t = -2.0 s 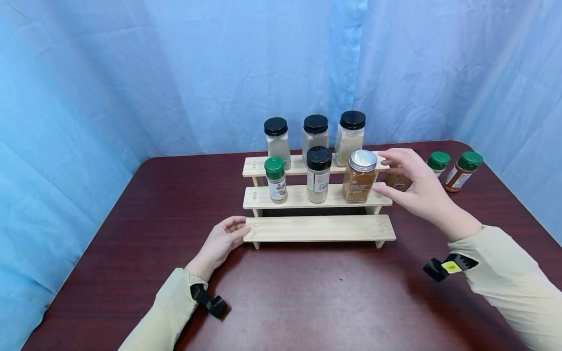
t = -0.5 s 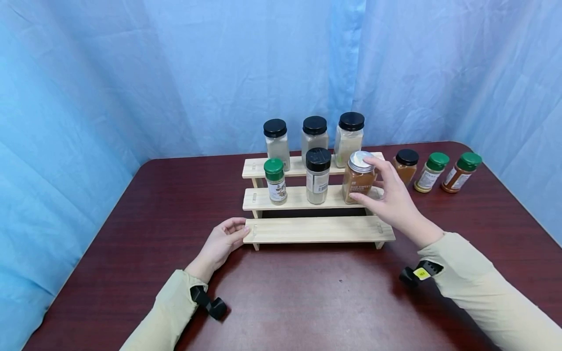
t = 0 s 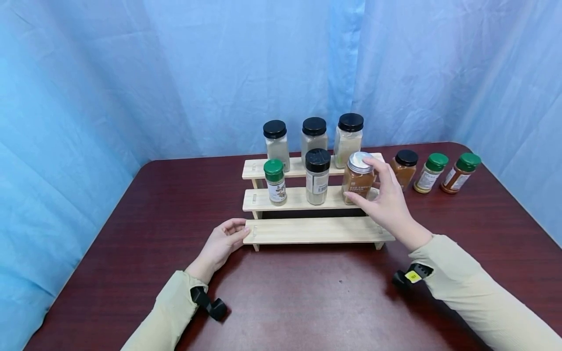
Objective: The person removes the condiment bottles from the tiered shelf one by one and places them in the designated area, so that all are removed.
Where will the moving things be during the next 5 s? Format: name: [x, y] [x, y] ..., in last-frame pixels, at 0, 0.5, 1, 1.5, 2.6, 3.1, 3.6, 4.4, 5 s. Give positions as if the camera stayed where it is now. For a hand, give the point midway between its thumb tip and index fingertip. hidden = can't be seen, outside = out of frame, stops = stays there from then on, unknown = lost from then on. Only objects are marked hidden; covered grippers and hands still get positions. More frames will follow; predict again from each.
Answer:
silver-lidded jar of brown spice: [357, 178] [358, 179] [360, 183] [379, 188] [414, 185] [410, 191] [407, 193] stops
right hand: [359, 177] [359, 176] [362, 181] [380, 186] [420, 184] [415, 186] [410, 185] [412, 189] [413, 190]

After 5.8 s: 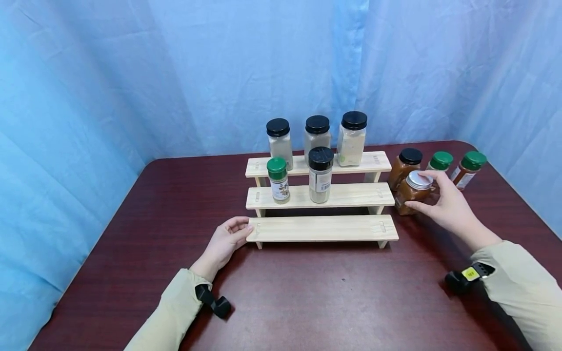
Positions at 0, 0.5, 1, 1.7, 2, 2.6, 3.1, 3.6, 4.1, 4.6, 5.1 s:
right hand: [417, 187] [426, 176] [418, 169] [365, 173] [350, 173] [332, 170] [326, 168] [323, 171] stops

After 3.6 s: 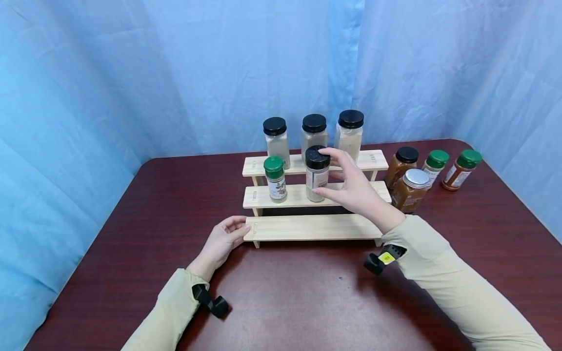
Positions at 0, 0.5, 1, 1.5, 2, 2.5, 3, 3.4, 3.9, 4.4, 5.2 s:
round black-capped shaker with white label: [317, 175] [317, 174] [317, 175] [318, 178] [323, 189] [341, 203] [378, 214] [408, 213] [431, 212] [444, 211] [443, 190]
right hand: [320, 170] [321, 168] [321, 168] [322, 172] [328, 183] [347, 196] [385, 208] [416, 206] [438, 205] [452, 202] [451, 181]

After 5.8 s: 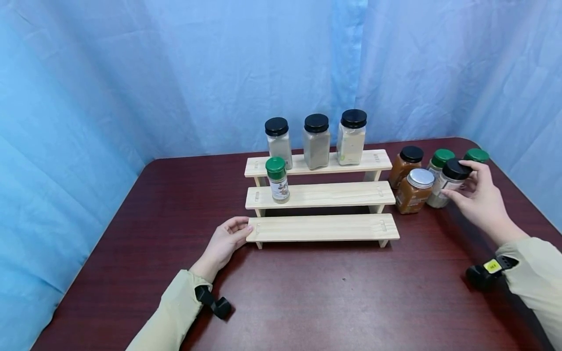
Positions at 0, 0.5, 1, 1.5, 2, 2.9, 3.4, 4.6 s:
right hand: [455, 176] [458, 174] [457, 175] [470, 164] [440, 162] [353, 173] [322, 178] [285, 181]

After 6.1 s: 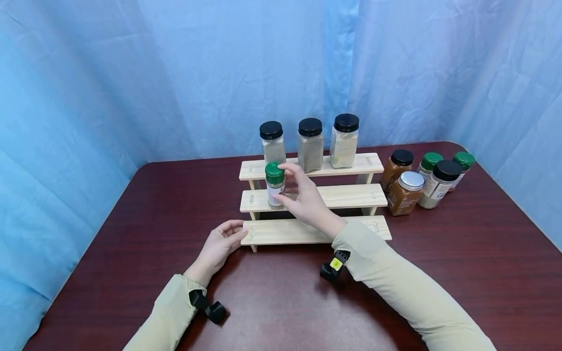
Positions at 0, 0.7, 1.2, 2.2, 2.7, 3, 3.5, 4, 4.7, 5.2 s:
small green-capped spice bottle: [276, 185] [291, 197] [303, 205] [336, 211] [359, 211] [373, 213] [396, 212] [415, 211] [438, 207] [447, 205]
right hand: [281, 181] [297, 193] [309, 200] [344, 204] [366, 205] [381, 206] [405, 205] [424, 204] [447, 200] [455, 196]

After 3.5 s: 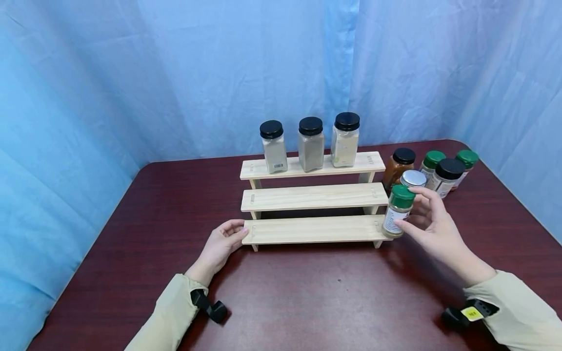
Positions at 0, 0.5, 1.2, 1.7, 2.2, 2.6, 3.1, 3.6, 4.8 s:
small green-capped spice bottle: [398, 212] [417, 210] [440, 206] [450, 204] [470, 198] [474, 189] [470, 187] stops
right hand: [406, 205] [427, 203] [449, 199] [458, 195] [480, 188] [483, 179] [480, 179] [481, 181] [495, 167]

